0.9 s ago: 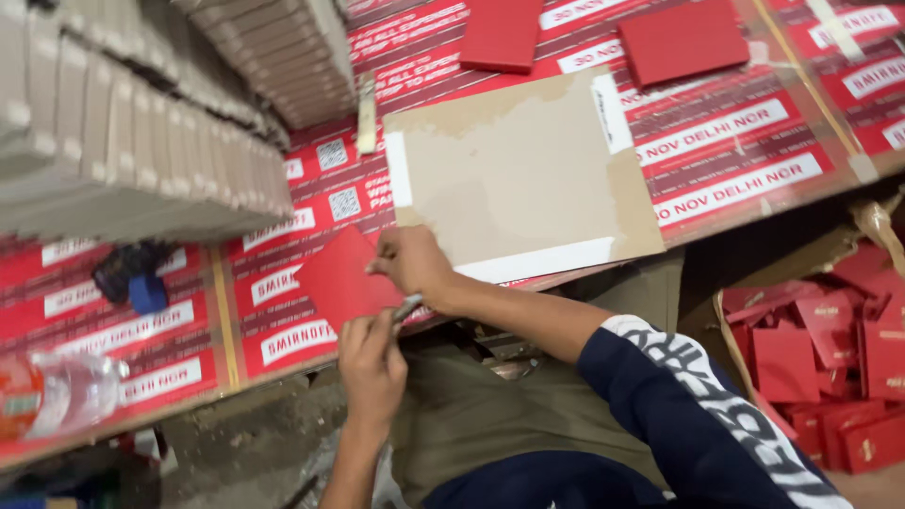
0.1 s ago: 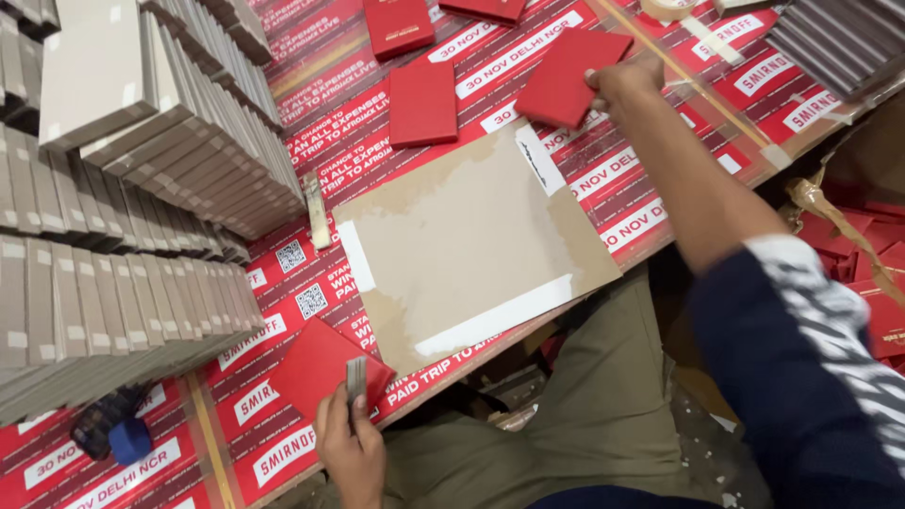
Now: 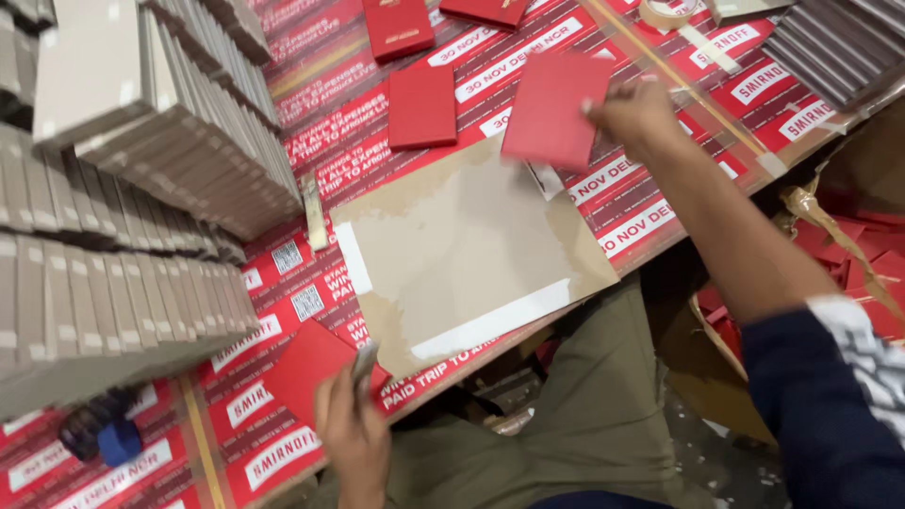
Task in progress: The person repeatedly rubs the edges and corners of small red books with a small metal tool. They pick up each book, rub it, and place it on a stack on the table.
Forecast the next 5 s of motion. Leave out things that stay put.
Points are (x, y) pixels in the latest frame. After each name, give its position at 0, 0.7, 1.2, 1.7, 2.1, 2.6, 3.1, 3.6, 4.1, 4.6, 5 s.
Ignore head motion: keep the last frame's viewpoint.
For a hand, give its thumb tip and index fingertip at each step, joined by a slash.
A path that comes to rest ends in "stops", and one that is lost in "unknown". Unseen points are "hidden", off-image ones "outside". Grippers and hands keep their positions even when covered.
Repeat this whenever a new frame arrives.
small metal tool: (363, 368) (497, 297) (474, 173) (532, 201) (532, 201) (531, 202) (530, 203) (389, 246) (437, 219) (400, 204) (455, 205)
small red book with gold lettering: (557, 110) (499, 236) (497, 240) (494, 236) (508, 188) (497, 189) (479, 207) (468, 231) stops
left hand: (365, 383)/(355, 360) (477, 302)/(489, 284) (487, 194)/(481, 188) (503, 224)/(505, 201) (477, 232)/(482, 204) (480, 238)/(482, 211) (504, 220)/(512, 204) (390, 276)/(385, 255) (426, 242)/(433, 222) (419, 226)/(414, 223) (518, 168)/(519, 167)
right hand: (579, 110)/(588, 109) (524, 227)/(525, 223) (518, 246)/(511, 225) (518, 226)/(512, 210) (517, 195)/(518, 187) (518, 192)/(517, 181) (576, 157)/(512, 202) (490, 269)/(496, 239) (472, 323)/(475, 263) (477, 320)/(477, 263) (485, 324)/(476, 277)

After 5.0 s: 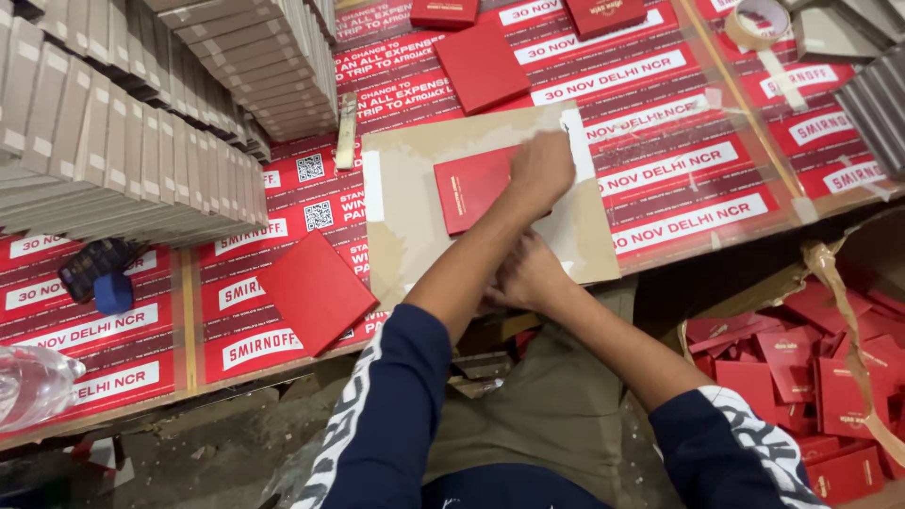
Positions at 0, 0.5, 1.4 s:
small metal tool: (483, 166) (548, 186) hidden
left hand: (554, 148)/(555, 148) (525, 198)/(535, 183) (443, 265)/(463, 250)
right hand: (477, 286)/(482, 240) (474, 288)/(485, 241) (475, 286)/(487, 223)

